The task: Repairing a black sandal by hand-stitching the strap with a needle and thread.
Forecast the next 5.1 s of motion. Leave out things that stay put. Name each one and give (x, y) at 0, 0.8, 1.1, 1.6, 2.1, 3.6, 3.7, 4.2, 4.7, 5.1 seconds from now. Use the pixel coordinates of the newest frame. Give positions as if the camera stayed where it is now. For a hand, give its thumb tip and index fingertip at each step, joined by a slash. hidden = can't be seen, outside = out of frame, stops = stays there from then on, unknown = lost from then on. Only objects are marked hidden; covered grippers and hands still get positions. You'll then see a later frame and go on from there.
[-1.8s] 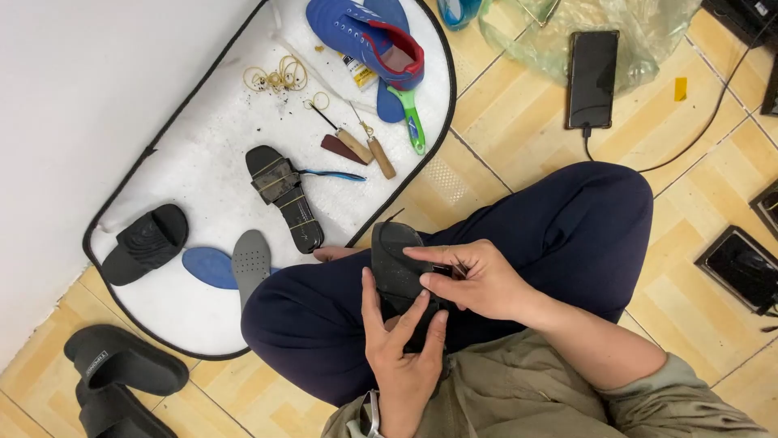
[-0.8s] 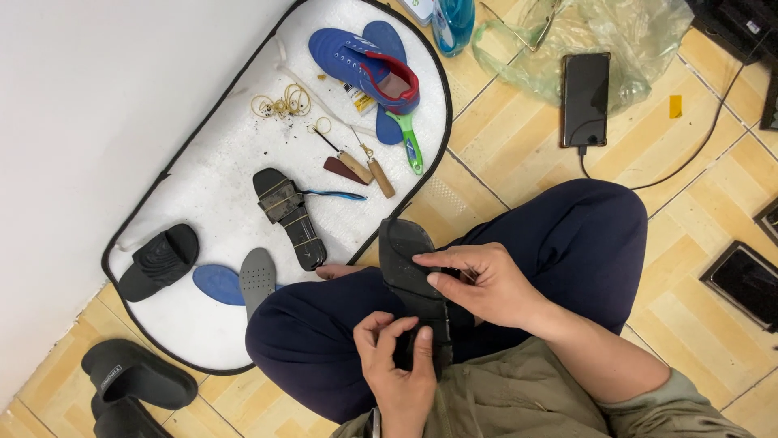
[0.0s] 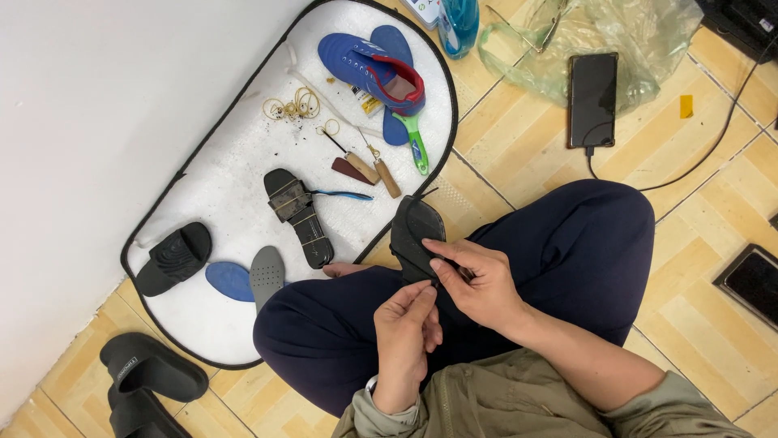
metal tweezers: (463, 273) (448, 254) (450, 255) (451, 269) (453, 282) (480, 263) (478, 263) (475, 268) stops
left hand: (431, 288)/(435, 284) (424, 275)/(427, 295) (438, 284)/(436, 291) (427, 278)/(430, 289) (425, 275)/(420, 292) (424, 273)/(411, 295) (425, 274)/(413, 295) (424, 274)/(417, 290) (426, 277)/(415, 294) (424, 278)/(407, 299)
right hand: (434, 263)/(425, 243) (429, 256)/(417, 245) (430, 259)/(420, 254) (432, 280)/(425, 238) (471, 279)/(437, 272) (454, 272)/(452, 275) (451, 273)/(449, 275) (441, 279)/(445, 279) (445, 293)/(440, 280) (439, 287)/(456, 292)

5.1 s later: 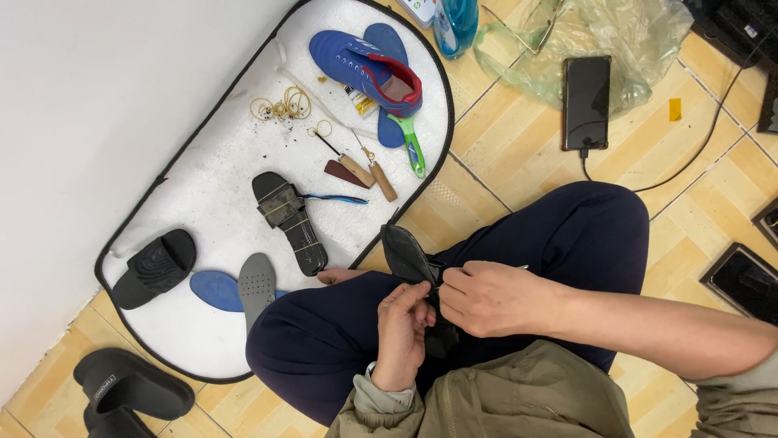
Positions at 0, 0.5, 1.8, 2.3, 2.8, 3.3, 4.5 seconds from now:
black sandal with thin black straps: (425, 283) (428, 286) (440, 286) (444, 270) (448, 260) (446, 290) (438, 287)
metal tweezers: (484, 277) (448, 289) (460, 288) (491, 246) (505, 258) (555, 278) (548, 279)
left hand: (428, 285)/(412, 308) (435, 283)/(422, 308) (444, 302)/(449, 294) (465, 297)/(440, 275) (469, 279)/(422, 239) (476, 316)/(421, 263) (474, 321)/(415, 266)
right hand: (448, 297)/(464, 301) (464, 275)/(461, 293) (472, 290)/(468, 286) (493, 247)/(490, 248) (507, 259)/(503, 258) (526, 285)/(510, 279) (500, 292)/(495, 283)

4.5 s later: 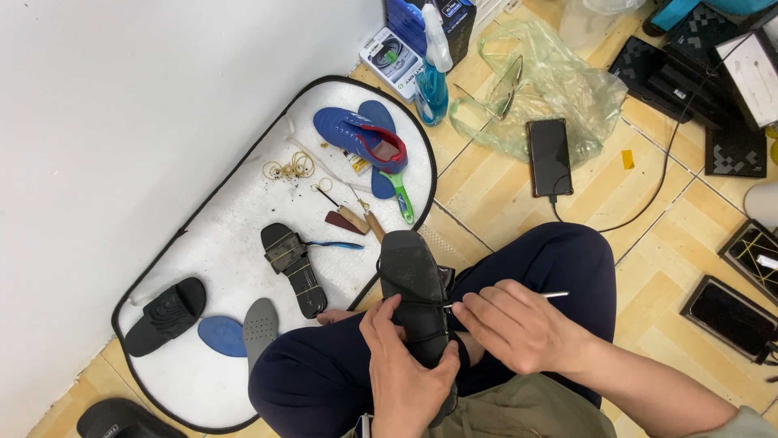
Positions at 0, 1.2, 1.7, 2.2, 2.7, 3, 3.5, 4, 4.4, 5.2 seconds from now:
black sandal with thin black straps: (421, 316) (420, 329) (421, 332) (418, 330) (414, 328) stops
metal tweezers: (504, 299) (468, 324) (467, 331) (472, 309) (499, 299) (477, 307) (457, 322) (455, 323) (449, 322) (455, 325)
left hand: (454, 347)/(399, 299) (446, 363)/(434, 310) (443, 362)/(440, 326) (439, 356)/(433, 325) (438, 356)/(418, 325) stops
right hand: (466, 313)/(461, 304) (450, 313)/(449, 316) (452, 318)/(449, 318) (494, 316)/(467, 302) (503, 298)/(493, 286) (492, 311)/(480, 298) (459, 326)/(453, 314) (462, 322)/(447, 313) (449, 326)/(439, 314) (481, 318)/(449, 319)

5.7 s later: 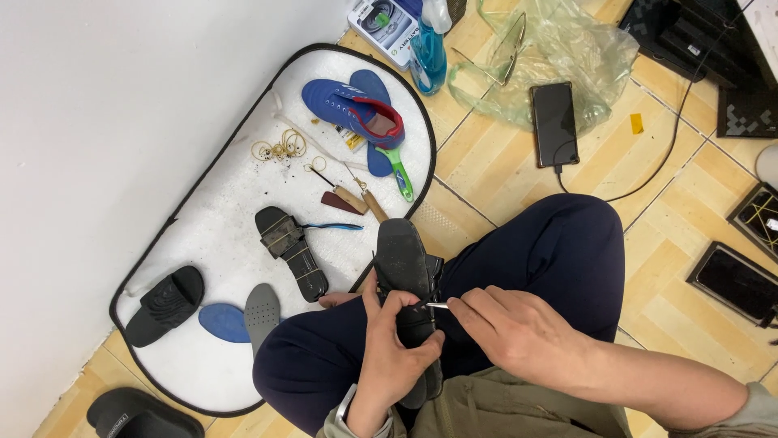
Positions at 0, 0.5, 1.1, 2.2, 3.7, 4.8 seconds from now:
black sandal with thin black straps: (411, 314) (415, 315) (415, 311) (409, 302) (404, 309) (387, 295)
metal tweezers: (459, 307) (461, 308) (456, 309) (453, 299) (467, 280) (471, 283)
left hand: (438, 335)/(423, 315) (442, 335)/(425, 322) (439, 334)/(424, 321) (437, 333)/(421, 295) (433, 323)/(397, 288) (424, 313)/(377, 283)
right hand: (473, 305)/(452, 299) (478, 308)/(452, 302) (465, 315)/(449, 302) (457, 301)/(450, 303) (446, 287)/(436, 287) (451, 300)/(454, 290)

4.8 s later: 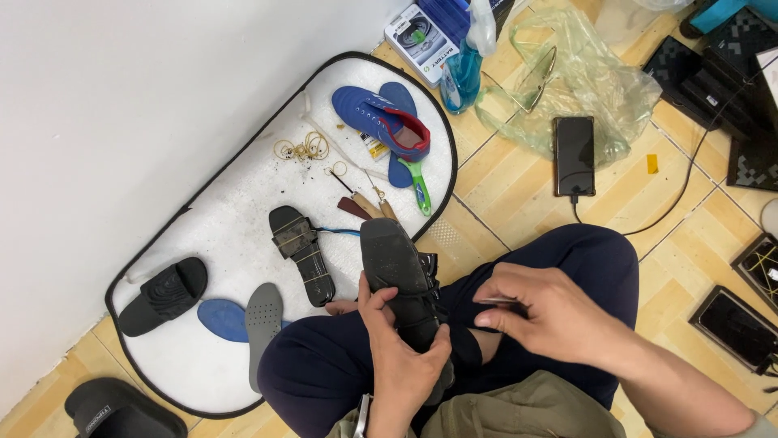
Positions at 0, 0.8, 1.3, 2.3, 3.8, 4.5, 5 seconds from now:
black sandal with thin black straps: (410, 307) (414, 307) (410, 306) (406, 304) (451, 321) (447, 302) (436, 317)
metal tweezers: (498, 303) (486, 344) (498, 364) hidden (484, 348) (506, 285) hidden
left hand: (446, 329)/(401, 293) (450, 333)/(410, 297) (446, 326)/(403, 292) (444, 320)/(390, 307) (464, 363)/(442, 298) (451, 329)/(382, 279) (420, 304)/(418, 286)
right hand: (477, 318)/(480, 308) (474, 348)/(477, 347) (494, 352)/(484, 377) (497, 358)/(476, 357) (467, 318)/(468, 306) (473, 284)/(482, 297) (465, 317)/(467, 250)

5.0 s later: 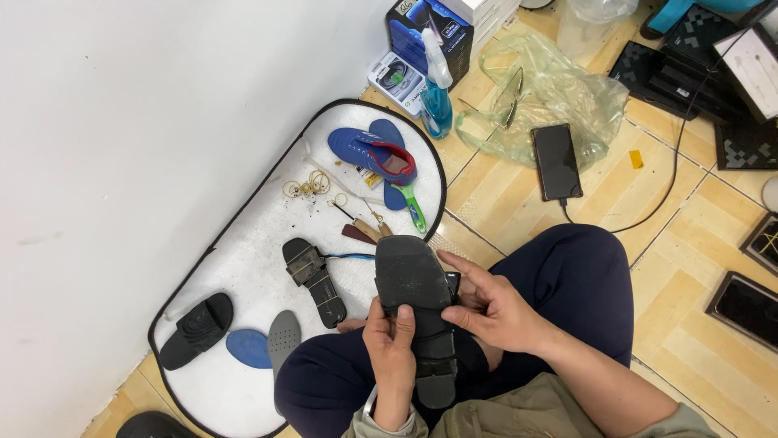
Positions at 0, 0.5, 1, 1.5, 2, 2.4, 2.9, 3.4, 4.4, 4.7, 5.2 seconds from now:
black sandal with thin black straps: (421, 316) (424, 302) (408, 318) (412, 315) (407, 313) (406, 311) (394, 308) (395, 308) (395, 307) (394, 312) (367, 324)
metal tweezers: hidden hidden hidden (464, 324) (485, 310) (468, 293) (457, 297) (454, 305) (455, 291) (459, 297) (425, 296)
left hand: (406, 306)/(406, 291) (420, 311)/(430, 298) (401, 314)/(419, 310) (402, 315)/(429, 317) (406, 318)/(420, 302) (409, 319)/(427, 301) (402, 316)/(411, 305) (407, 319)/(416, 301) (408, 313)/(424, 305) (407, 315)/(417, 303) (380, 325)/(380, 307)
right hand: (446, 313)/(441, 253) (451, 279)/(445, 255) (454, 291)/(440, 266) (446, 322)/(439, 324) (455, 313)/(457, 315) (442, 293)/(442, 292) (444, 298)/(432, 293) (423, 311)/(426, 309) (420, 309)/(433, 311) (426, 317)/(422, 312) (398, 321)/(401, 316)

